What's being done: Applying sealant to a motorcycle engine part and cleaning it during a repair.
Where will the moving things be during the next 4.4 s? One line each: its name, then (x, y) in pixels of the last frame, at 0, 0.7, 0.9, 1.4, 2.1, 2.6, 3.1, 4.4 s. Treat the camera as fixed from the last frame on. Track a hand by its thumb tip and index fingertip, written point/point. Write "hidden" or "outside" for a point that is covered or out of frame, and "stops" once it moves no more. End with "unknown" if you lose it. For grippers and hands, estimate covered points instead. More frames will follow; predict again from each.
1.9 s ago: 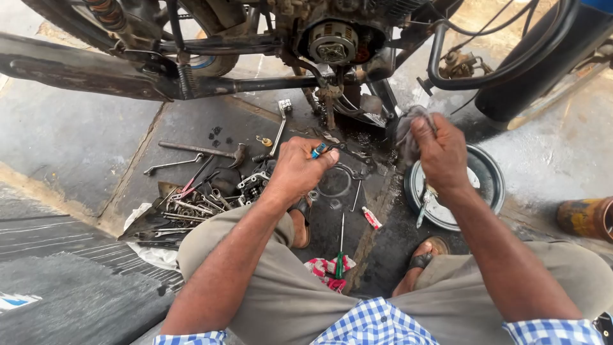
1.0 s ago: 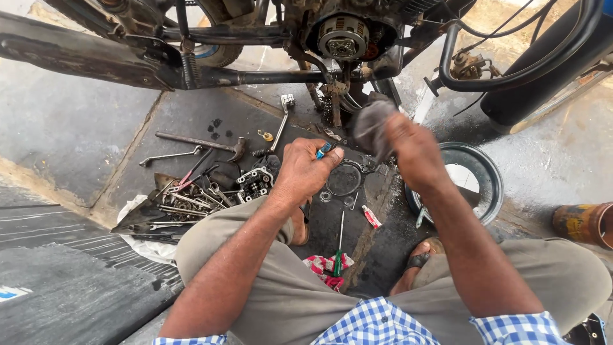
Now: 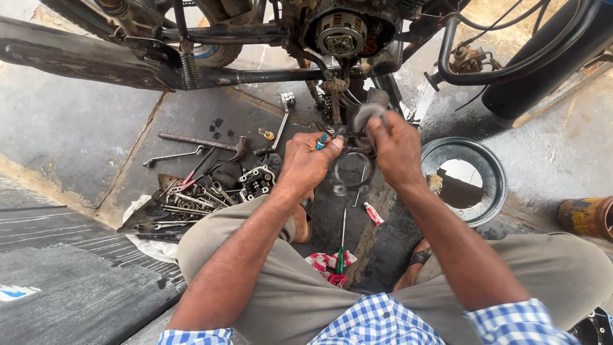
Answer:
grey cleaning rag: (366, 120) (381, 138) (404, 125) (418, 135) (361, 131) (360, 119) stops
metal cylinder gasket: (352, 162) (361, 159) (378, 145) (363, 151) (355, 163) (349, 155) (352, 157) (353, 164)
small blue-handled tool: (322, 142) (329, 148) (324, 150) (324, 140) (335, 154) (332, 145) stops
left hand: (340, 142)/(339, 155) (350, 157)/(351, 148) (341, 160)/(337, 162) (346, 139)/(339, 150) (350, 158)/(347, 159) (347, 148)/(342, 156) (345, 152)/(340, 160) (349, 155)/(344, 164)
right hand: (371, 121)/(360, 129) (378, 138)/(377, 129) (396, 126)/(395, 119) (446, 117)/(435, 113) (361, 155)/(353, 120) (350, 139)/(351, 116) (349, 143)/(345, 126) (365, 136)/(354, 116)

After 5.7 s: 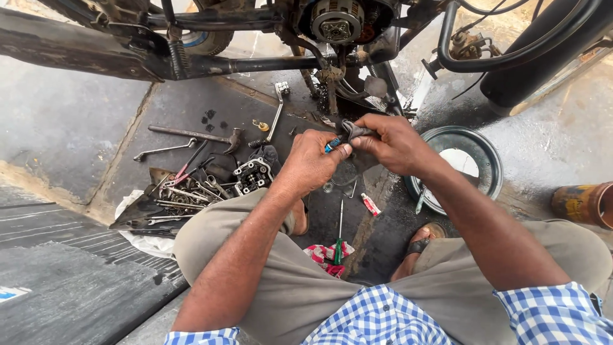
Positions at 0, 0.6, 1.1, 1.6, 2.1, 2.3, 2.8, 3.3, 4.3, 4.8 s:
grey cleaning rag: (355, 131) (388, 119) (404, 107) (373, 122) (363, 136) (388, 108) (371, 126) (400, 123) (364, 135) (372, 139)
metal cylinder gasket: (347, 163) (351, 164) (355, 170) (360, 160) (350, 161) (377, 150) (368, 158) (366, 158) (363, 160) (364, 155)
small blue-handled tool: (333, 145) (327, 144) (333, 152) (337, 140) (330, 137) (339, 132) (335, 138) (337, 139) (336, 142) (332, 140)
left hand: (350, 148)/(343, 159) (345, 146)/(339, 160) (350, 155)/(336, 164) (354, 140)/(348, 149) (351, 137)/(349, 132) (359, 128)/(359, 135) (352, 140)/(349, 129) (348, 139)/(343, 131) (357, 146)/(353, 150) (357, 141)/(354, 148)
right hand: (353, 144)/(353, 137) (395, 103)/(389, 113) (410, 82)/(403, 89) (376, 122)/(372, 128) (368, 142)/(368, 138) (390, 105)/(382, 113) (373, 132)/(372, 129) (429, 93)/(416, 95) (363, 147)/(362, 138) (379, 143)/(372, 130)

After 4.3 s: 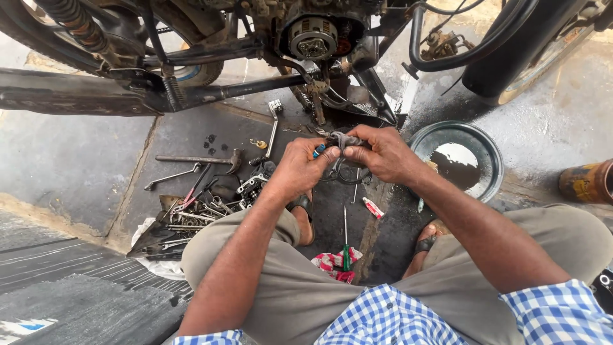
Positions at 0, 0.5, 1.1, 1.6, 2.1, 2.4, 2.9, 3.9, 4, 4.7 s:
grey cleaning rag: (345, 141) (352, 144) (385, 124) (374, 130) (367, 142) (386, 110) (364, 133) (396, 114) (382, 127) (394, 131)
metal cylinder gasket: (347, 165) (346, 160) (348, 142) (361, 163) (350, 154) (352, 145) (347, 150) (331, 138) (336, 138) (346, 131)
small blue-handled tool: (319, 150) (314, 149) (310, 141) (331, 144) (317, 150) (320, 147) (318, 145) (289, 137) stops
left hand: (339, 152)/(336, 156) (337, 147)/(337, 154) (332, 139)/(336, 139) (351, 146)/(351, 144) (338, 147)/(336, 139) (336, 141)/(335, 157) (337, 142)/(339, 149) (308, 125)/(315, 138) (310, 126)/(316, 138) (317, 128)/(324, 134)
right hand: (345, 153)/(344, 144) (359, 147)/(352, 136) (401, 111)/(390, 104) (372, 130)/(368, 135) (366, 139)/(362, 143) (407, 84)/(391, 94) (365, 129)/(362, 137) (413, 87)/(404, 94) (387, 110)/(377, 116) (398, 112)/(385, 115)

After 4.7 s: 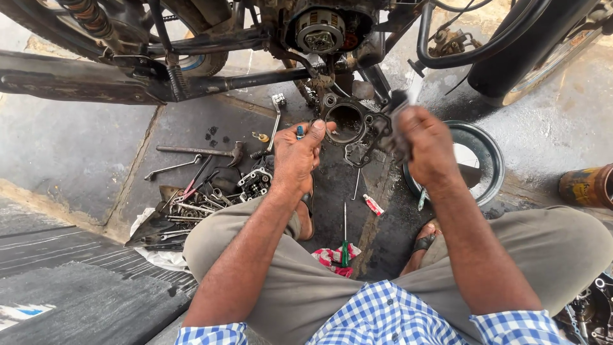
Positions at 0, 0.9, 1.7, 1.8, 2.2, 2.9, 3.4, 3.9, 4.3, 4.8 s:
grey cleaning rag: (400, 129) (392, 125) (388, 117) (383, 114) (383, 101) (358, 108) (362, 100) (369, 114) (339, 142) (366, 125)
metal cylinder gasket: (351, 127) (358, 132) (357, 116) (354, 116) (354, 128) (352, 136) (353, 144) (350, 154) (340, 166) (358, 151)
small blue-handled tool: (300, 132) (315, 142) (330, 151) (330, 150) (324, 156) (323, 158) (322, 159) (308, 150) (311, 148) (318, 150)
left hand: (323, 124)/(330, 130) (336, 137)/(341, 144) (348, 141)/(347, 160) (348, 142)/(348, 158) (342, 150)/(335, 171) (339, 154)/(339, 168) (339, 160)/(333, 171) (328, 145)/(331, 142) (331, 146)/(332, 141) (340, 151)/(335, 143)
right hand: (405, 110)/(392, 113) (387, 122)/(380, 129) (400, 101)/(390, 102) (399, 99)/(388, 101) (393, 85)/(377, 91) (355, 116)/(360, 122) (369, 99)/(372, 119) (382, 91)/(371, 93) (340, 154)/(334, 146) (360, 124)/(362, 131)

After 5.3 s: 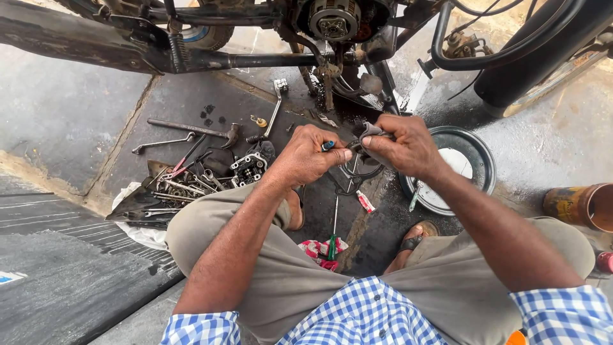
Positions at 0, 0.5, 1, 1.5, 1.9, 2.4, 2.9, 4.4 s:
grey cleaning rag: (373, 137) (402, 124) (377, 156) (370, 165) (391, 177) (362, 152) (371, 171) (358, 179)
metal cylinder gasket: (357, 165) (348, 171) (352, 154) (350, 162) (351, 165) (348, 170) (355, 177) (346, 176)
small blue-handled tool: (328, 146) (322, 149) (314, 142) (331, 145) (321, 149) (331, 154) (339, 161) (334, 164)
left hand: (352, 157)/(344, 159) (341, 160)/(334, 161) (342, 151)/(338, 157) (352, 158)/(348, 160) (344, 161)/(339, 164) (351, 165)/(349, 165) (358, 173)/(357, 172) (341, 175)/(337, 179)
right hand: (365, 143)/(374, 144) (411, 111)/(402, 113) (369, 146)/(371, 163) (363, 155)/(363, 160) (391, 171)/(395, 182) (360, 158)/(362, 158) (368, 169)/(370, 171) (348, 173)/(351, 167)

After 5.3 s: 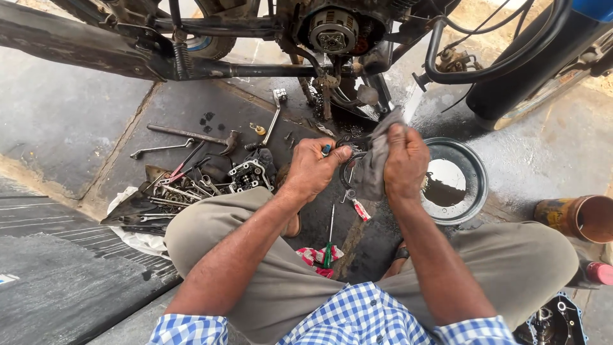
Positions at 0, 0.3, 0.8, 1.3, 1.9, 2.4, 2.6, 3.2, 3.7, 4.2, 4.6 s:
grey cleaning rag: (377, 153) (368, 134) (420, 121) (386, 120) (348, 130) (350, 144) (395, 148) (365, 152) (392, 138) (392, 119) (386, 120)
metal cylinder gasket: (356, 172) (348, 173) (352, 163) (359, 160) (339, 165) (333, 171) (323, 157) (345, 149) (347, 126) (347, 123) (361, 162)
small blue-handled tool: (327, 149) (321, 151) (325, 156) (333, 156) (326, 148) (327, 152) (305, 143) (315, 145) (328, 157) (341, 152) (317, 135)
left hand: (349, 150)/(341, 165) (343, 155)/(340, 163) (345, 159)/(343, 170) (352, 157)/(351, 168) (342, 154)/(345, 151) (338, 157)/(338, 165) (323, 141)/(324, 152) (335, 140)/(343, 145) (352, 153)/(346, 167) (365, 149)/(366, 150) (334, 135)/(337, 122)
right hand: (391, 125)/(377, 137) (384, 132)/(373, 132) (448, 114)/(439, 109) (374, 132)/(375, 135) (347, 144)/(334, 142) (350, 149)/(343, 140) (394, 147)/(390, 141) (358, 153)/(352, 153) (413, 130)/(400, 129) (376, 115)/(374, 120) (379, 134)/(376, 126)

